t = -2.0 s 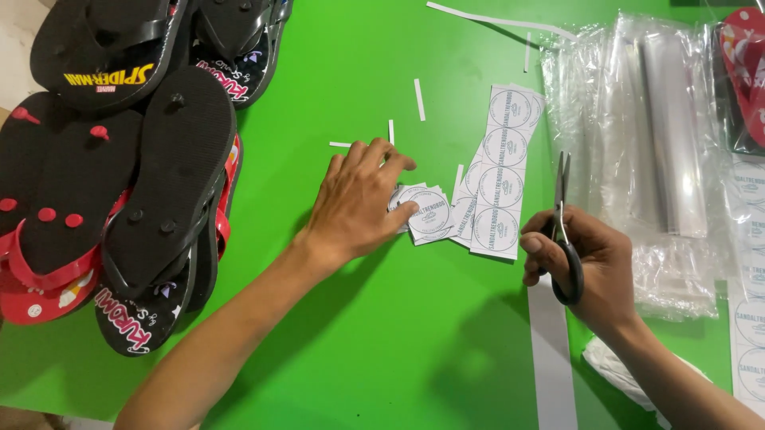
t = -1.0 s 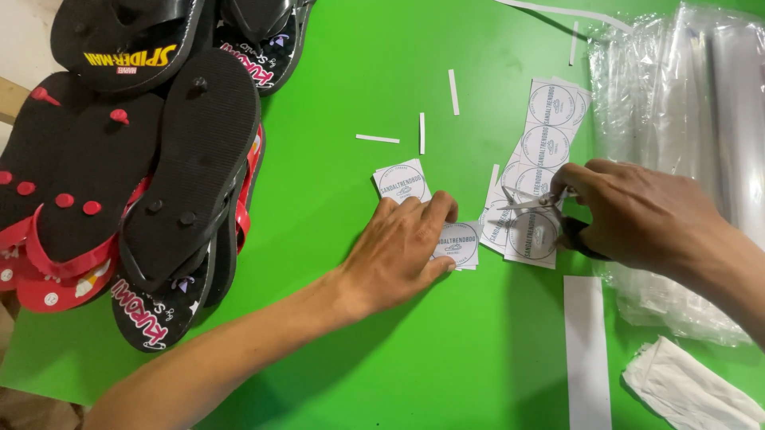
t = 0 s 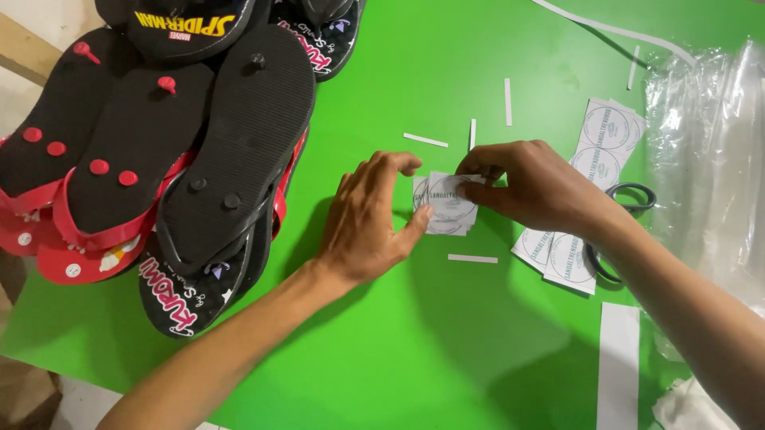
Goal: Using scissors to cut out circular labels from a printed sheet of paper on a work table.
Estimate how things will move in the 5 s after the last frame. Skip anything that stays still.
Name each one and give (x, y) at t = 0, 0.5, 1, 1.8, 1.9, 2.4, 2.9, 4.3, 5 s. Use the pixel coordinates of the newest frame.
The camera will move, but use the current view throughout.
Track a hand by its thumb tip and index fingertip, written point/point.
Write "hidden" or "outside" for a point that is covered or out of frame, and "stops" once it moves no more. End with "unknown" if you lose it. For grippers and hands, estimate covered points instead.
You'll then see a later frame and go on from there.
black-handled scissors: (616, 221) (616, 221) (616, 221) (616, 221) (616, 221) (616, 221) (616, 221) (621, 99) (627, 98)
stack of cut square labels: (446, 203) (437, 217) (434, 220) (441, 189) (443, 188) (432, 211) (426, 199) stops
strip of printed round labels: (596, 173) (596, 173) (596, 173) (596, 173) (596, 173) (596, 173) (596, 173) (596, 173) (566, 174)
strip of printed round labels: (534, 242) (534, 242) (534, 242) (534, 242) (534, 242) (534, 242) (534, 242) (534, 242) (526, 165)
left hand: (425, 208)/(417, 167) (411, 240)/(407, 177) (411, 241)/(408, 182) (421, 230)/(409, 172) (427, 235)/(412, 174) (430, 232)/(405, 161) (427, 237)/(404, 169) (412, 223)/(401, 174) (417, 225)/(407, 175)
right hand: (467, 195)/(461, 185) (444, 247)/(444, 196) (442, 254)/(444, 201) (458, 202)/(456, 184) (454, 205)/(452, 182) (440, 214)/(438, 203) (541, 155)/(549, 126) (616, 136)/(629, 82) (635, 121)/(643, 83)

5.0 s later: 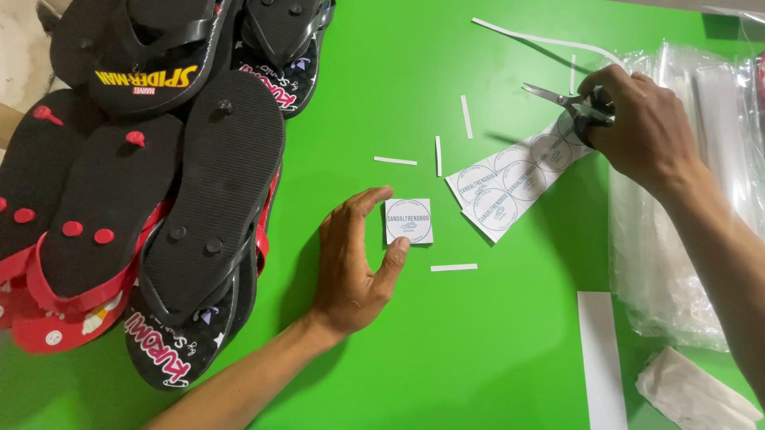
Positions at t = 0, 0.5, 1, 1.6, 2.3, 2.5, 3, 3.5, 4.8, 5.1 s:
black-handled scissors: (575, 105) (571, 103) (616, 82) (631, 161) (524, 190) (519, 189) (547, 208) (552, 213) (502, 274) (501, 273)
strip of printed round labels: (532, 177) (519, 171) (535, 143) (533, 219) (424, 228) (423, 225) (407, 216) (420, 231) (403, 236) (402, 236)
strip of printed round labels: (496, 173) (489, 156) (521, 136) stops
left hand: (403, 241)/(388, 194) (404, 242)/(389, 196) (408, 245)/(392, 198) (520, 348)/(510, 250) (488, 234)/(505, 233) (485, 234)/(503, 229) (464, 217)/(477, 214) (470, 222)/(483, 233) (476, 233)/(462, 259) (475, 234)/(461, 259)
right hand: (586, 122)/(588, 89) (587, 118)/(593, 86) (613, 109)/(637, 59) (569, 203)/(589, 152) (495, 231)/(498, 188) (492, 230)/(496, 188) (515, 240)/(511, 222) (506, 248)/(521, 216) (481, 308)/(483, 294) (483, 308)/(482, 293)

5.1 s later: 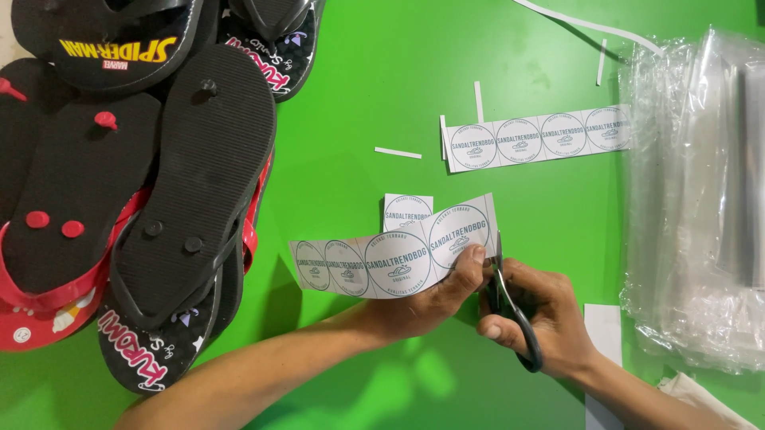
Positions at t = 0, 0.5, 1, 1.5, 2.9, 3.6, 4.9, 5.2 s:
strip of printed round labels: (396, 257) (398, 257) (397, 258) (398, 261) (397, 260) (398, 258) (402, 265) (405, 270)
left hand: (480, 252)/(463, 277) (482, 252)/(467, 276) (482, 252)/(463, 277) (482, 253)/(463, 278) (482, 254)/(466, 275) (481, 250)/(467, 274) (488, 254)/(468, 285) (492, 260)/(473, 292)
right hand: (482, 331)/(482, 308) (485, 330)/(485, 310) (484, 330)/(484, 309) (485, 329)/(493, 314) (479, 315)/(489, 310) (480, 313)/(490, 312) (481, 309)/(491, 309) (483, 307)/(489, 304)

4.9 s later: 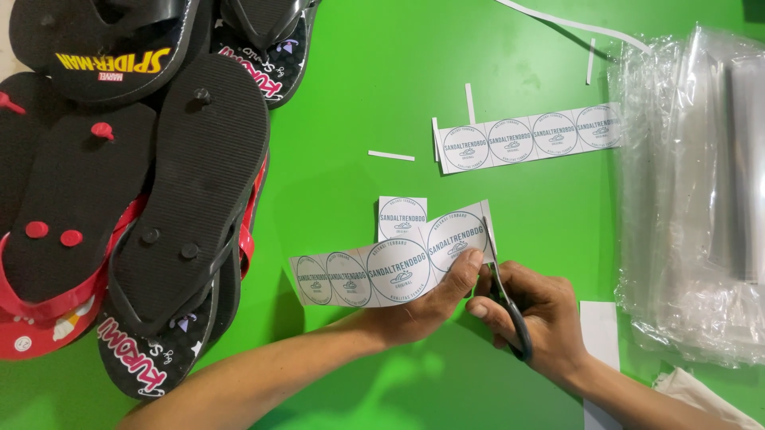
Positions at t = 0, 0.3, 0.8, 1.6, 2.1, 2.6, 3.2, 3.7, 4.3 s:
black-handled scissors: (500, 289) (502, 289) (503, 289) (506, 288) (506, 288) (505, 288) (504, 287) (504, 285) (511, 278)
left hand: (478, 253)/(460, 284) (482, 259)/(465, 291) (484, 262)/(487, 299) (487, 264)/(490, 306) (488, 265)/(490, 300) (489, 264)/(489, 296) (484, 261)/(490, 286) (485, 258)/(490, 285) (486, 254)/(479, 287)
right hand: (474, 308)/(485, 308) (476, 306)/(483, 303) (477, 305)/(487, 303) (480, 305)/(483, 293) (480, 305)/(484, 299) (480, 304)/(486, 299) (480, 301)/(485, 298) (479, 298)/(483, 295) (483, 291)/(485, 286)

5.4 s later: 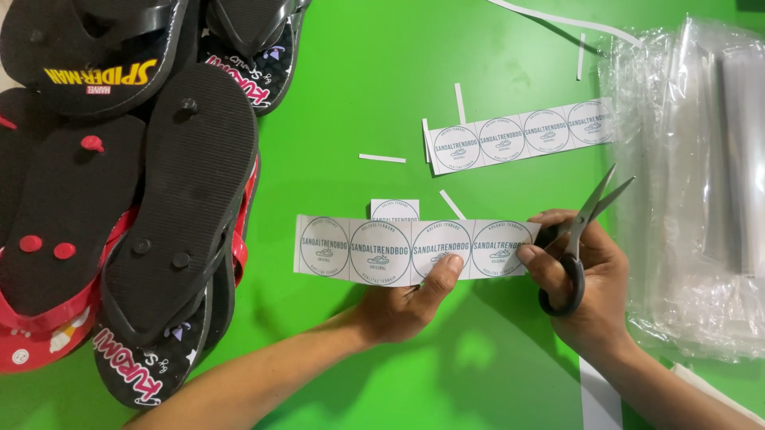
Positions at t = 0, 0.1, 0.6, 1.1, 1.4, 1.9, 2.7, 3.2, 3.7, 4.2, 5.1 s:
black-handled scissors: (574, 245) (576, 245) (497, 299) (490, 305) (492, 305) (494, 304) (495, 300) (492, 298) (489, 296) (488, 294) (495, 292)
strip of printed round labels: (412, 251) (412, 253) (379, 237) (403, 267) (408, 267) (415, 269) (411, 269) (409, 268) (407, 266) (408, 266) (415, 271)
left hand: (459, 259)/(478, 260) (460, 259)/(467, 276) (425, 223)/(439, 244) (460, 254)/(453, 291) (455, 248)/(452, 281) (365, 189)/(371, 206) (447, 234)/(455, 252) (462, 252)/(473, 261) (463, 251)/(489, 240) (462, 252)/(474, 263) (462, 253)/(466, 283)
right hand: (524, 253)/(535, 232) (527, 248)/(539, 226) (471, 326)/(468, 301) (468, 337)/(474, 318) (472, 338)/(477, 321) (473, 335)/(474, 319) (472, 329)/(472, 310) (471, 324)/(473, 311) (467, 321)/(476, 318) (464, 318)/(477, 318) (469, 315)/(480, 314)

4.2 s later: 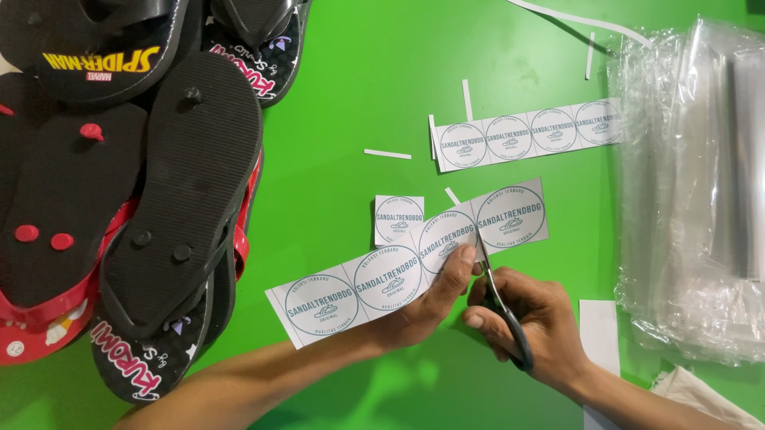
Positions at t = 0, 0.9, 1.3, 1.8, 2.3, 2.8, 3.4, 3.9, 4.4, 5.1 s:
strip of printed round labels: (414, 264) (420, 270) (422, 271) (420, 271) (423, 274) stops
left hand: (470, 251)/(480, 262) (469, 253)/(471, 282) (473, 254)/(470, 287) (469, 253)/(466, 287) (473, 261)/(474, 290) (474, 262)/(462, 297) (473, 261)/(473, 293) (472, 258)/(472, 291) (475, 259)/(471, 291) (475, 260)/(461, 294)
right hand: (469, 318)/(481, 318) (474, 315)/(485, 314) (473, 314)/(484, 312) (474, 314)/(485, 315) (475, 314)/(483, 309) (478, 314)/(477, 302) stops

